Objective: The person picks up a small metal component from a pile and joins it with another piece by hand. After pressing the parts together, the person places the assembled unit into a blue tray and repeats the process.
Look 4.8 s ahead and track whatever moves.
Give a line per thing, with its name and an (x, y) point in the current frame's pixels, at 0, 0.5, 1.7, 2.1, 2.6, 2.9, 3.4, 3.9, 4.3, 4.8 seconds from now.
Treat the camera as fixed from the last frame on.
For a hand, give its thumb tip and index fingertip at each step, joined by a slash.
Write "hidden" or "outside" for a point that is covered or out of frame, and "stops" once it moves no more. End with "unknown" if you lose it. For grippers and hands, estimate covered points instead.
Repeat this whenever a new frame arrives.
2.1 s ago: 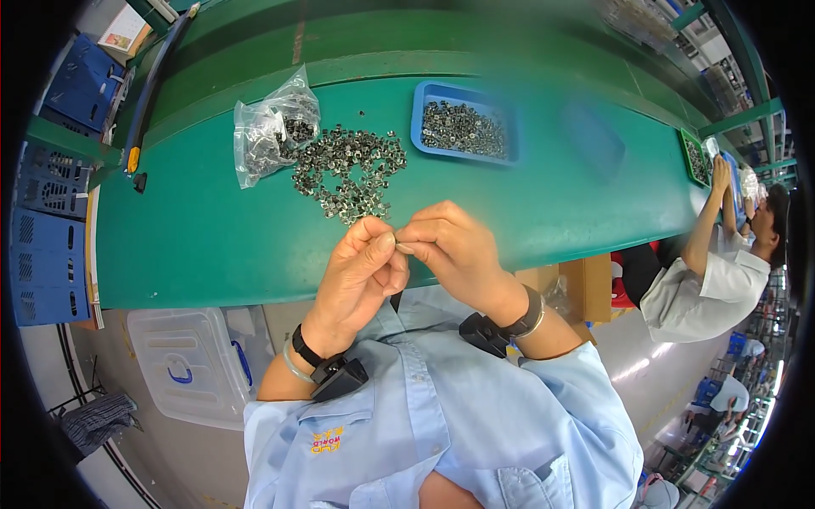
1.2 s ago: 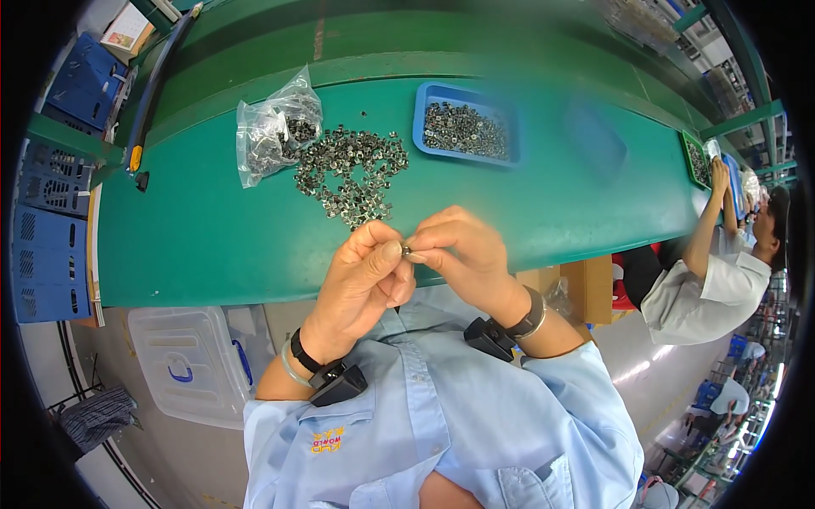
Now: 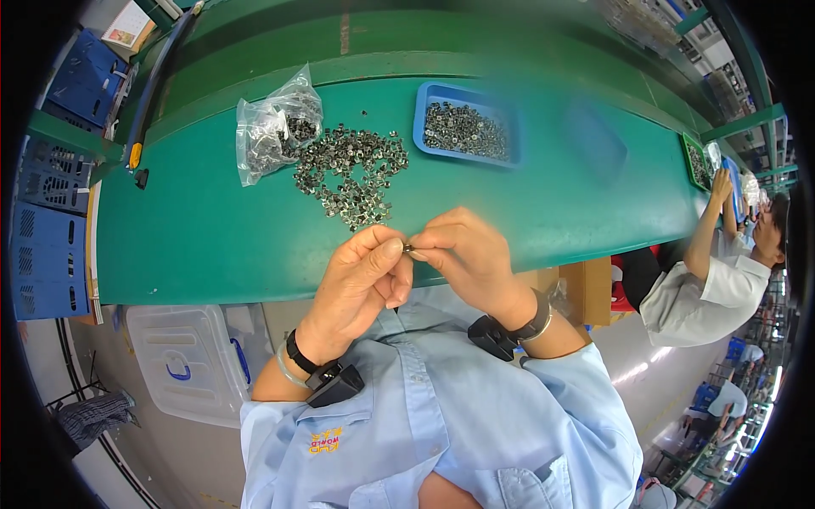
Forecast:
small metal component: (407, 247) (407, 253) (389, 232) (382, 232) (381, 227) (380, 229) (377, 230) (382, 225) (386, 226) (389, 224)
left hand: (391, 238)/(402, 248) (392, 242)/(401, 250) (373, 230)/(387, 228) (364, 229)/(377, 226) (366, 228)/(378, 221) (366, 229)/(376, 222) (366, 232)/(374, 225) (372, 227)/(377, 217) (374, 228)/(382, 219) (379, 226)/(384, 216)
right hand: (415, 253)/(419, 242) (411, 259)/(415, 248) (396, 241)/(399, 229) (391, 240)/(392, 228) (393, 235)/(388, 222) (391, 234)/(388, 222) (387, 240)/(385, 229) (392, 234)/(387, 221) (397, 234)/(393, 221) (397, 232)/(397, 222)

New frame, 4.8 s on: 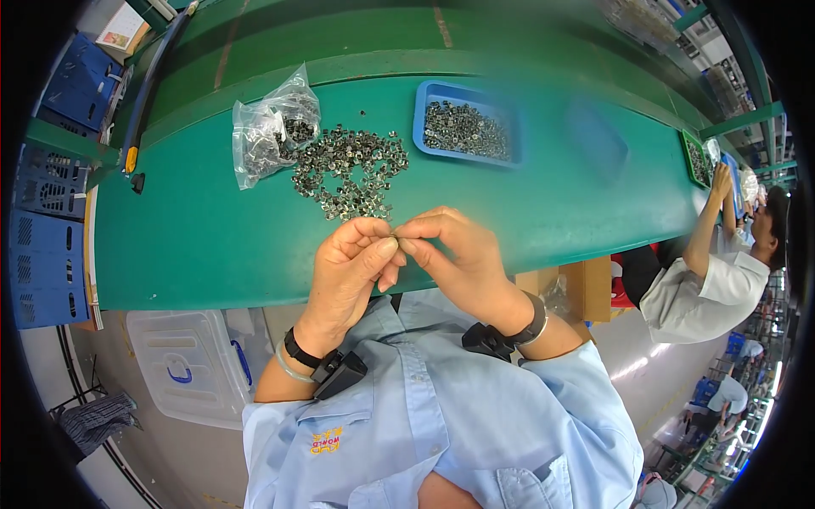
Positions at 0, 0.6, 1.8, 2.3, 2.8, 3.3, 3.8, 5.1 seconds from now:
small metal component: (396, 238) (396, 235) (401, 235) (418, 227) hidden hidden hidden hidden
left hand: (385, 240)/(390, 229) (379, 229)/(397, 228) (386, 231)/(403, 230) (395, 229)/(418, 230) (342, 241)/(362, 232) (316, 224)/(329, 201) (267, 228)/(278, 207) (312, 223)/(334, 217)
right hand: (405, 246)/(405, 236) (411, 241)/(409, 231) (412, 241)/(410, 234) (425, 237)/(427, 220) (423, 177)/(417, 160) (382, 158)/(365, 137) (322, 152)/(310, 144) (336, 221)/(331, 213)

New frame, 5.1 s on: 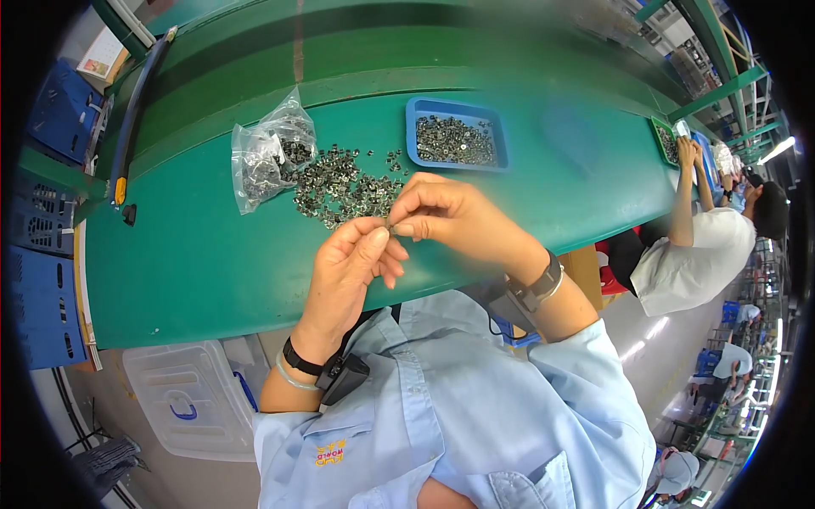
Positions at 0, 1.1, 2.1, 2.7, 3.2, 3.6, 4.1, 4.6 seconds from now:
small metal component: (390, 229) hidden hidden hidden hidden hidden (479, 246) (462, 240)
left hand: (376, 233)/(392, 227) (622, 290)/(615, 279) (508, 242)/(514, 230) (503, 208)/(512, 200) (650, 251)/(646, 243) (655, 272)/(648, 267) (470, 242)/(476, 246) (454, 238)/(457, 239)
right hand: (399, 230)/(391, 223) (662, 273)/(664, 267) (569, 184)/(577, 174) (564, 163)/(569, 157) (669, 256)/(669, 252) (665, 280)/(664, 272) (481, 250)/(484, 239) (467, 246)/(472, 235)

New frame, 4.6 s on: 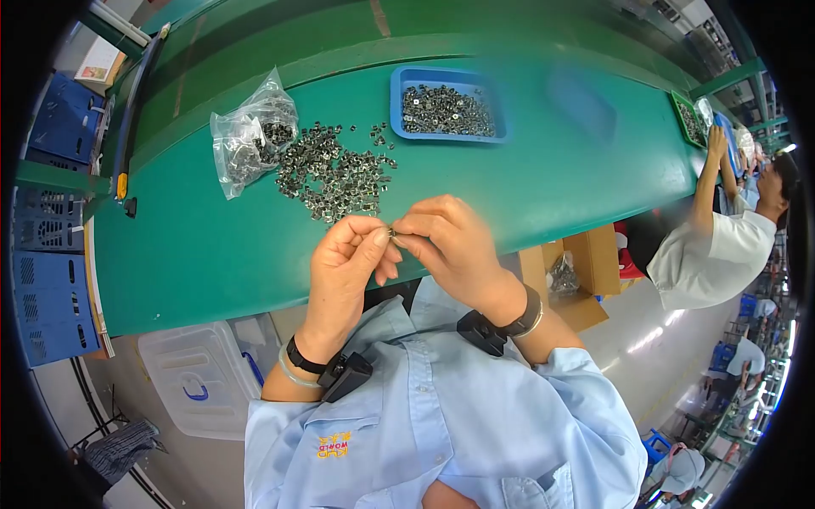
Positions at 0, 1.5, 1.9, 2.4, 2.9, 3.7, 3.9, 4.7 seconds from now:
small metal component: (392, 233) (441, 229) (449, 233) (404, 255) (393, 262) (401, 257) (400, 260) hidden
left hand: (379, 231)/(386, 231) (428, 225)/(435, 232) (436, 226)/(440, 231) (381, 250)/(396, 257) (376, 255)/(385, 261) (383, 246)/(391, 263) (382, 248)/(390, 264) (296, 224)/(313, 216)
right hand: (402, 240)/(403, 226) (445, 236)/(452, 226) (452, 239)/(456, 229) (408, 262)/(415, 252) (400, 268)/(401, 261) (407, 265)/(411, 258) (405, 265)/(407, 256) (341, 107)/(336, 96)

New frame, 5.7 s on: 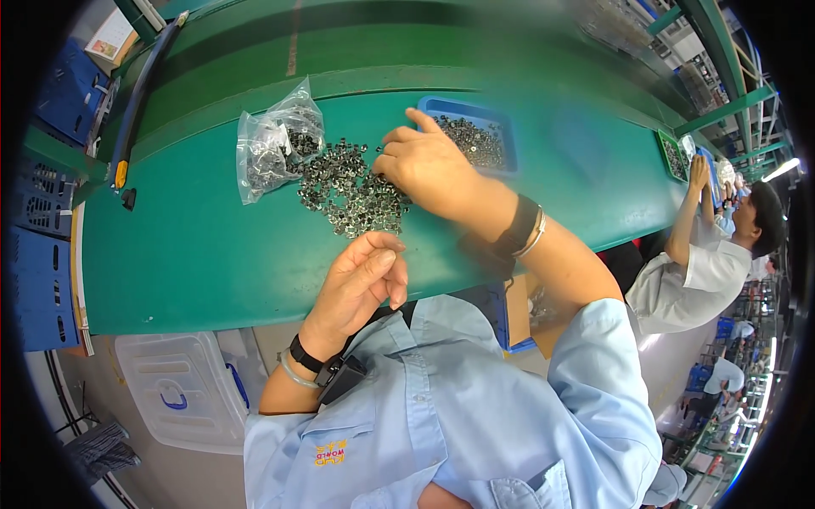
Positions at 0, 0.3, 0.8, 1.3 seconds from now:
left hand: (386, 252)/(399, 248) (377, 248)/(391, 244) (359, 244)/(375, 240) (399, 243)/(416, 239)
right hand: (398, 168)/(395, 163) (400, 136)/(397, 129) (408, 154)/(406, 146) (428, 247)/(428, 231)

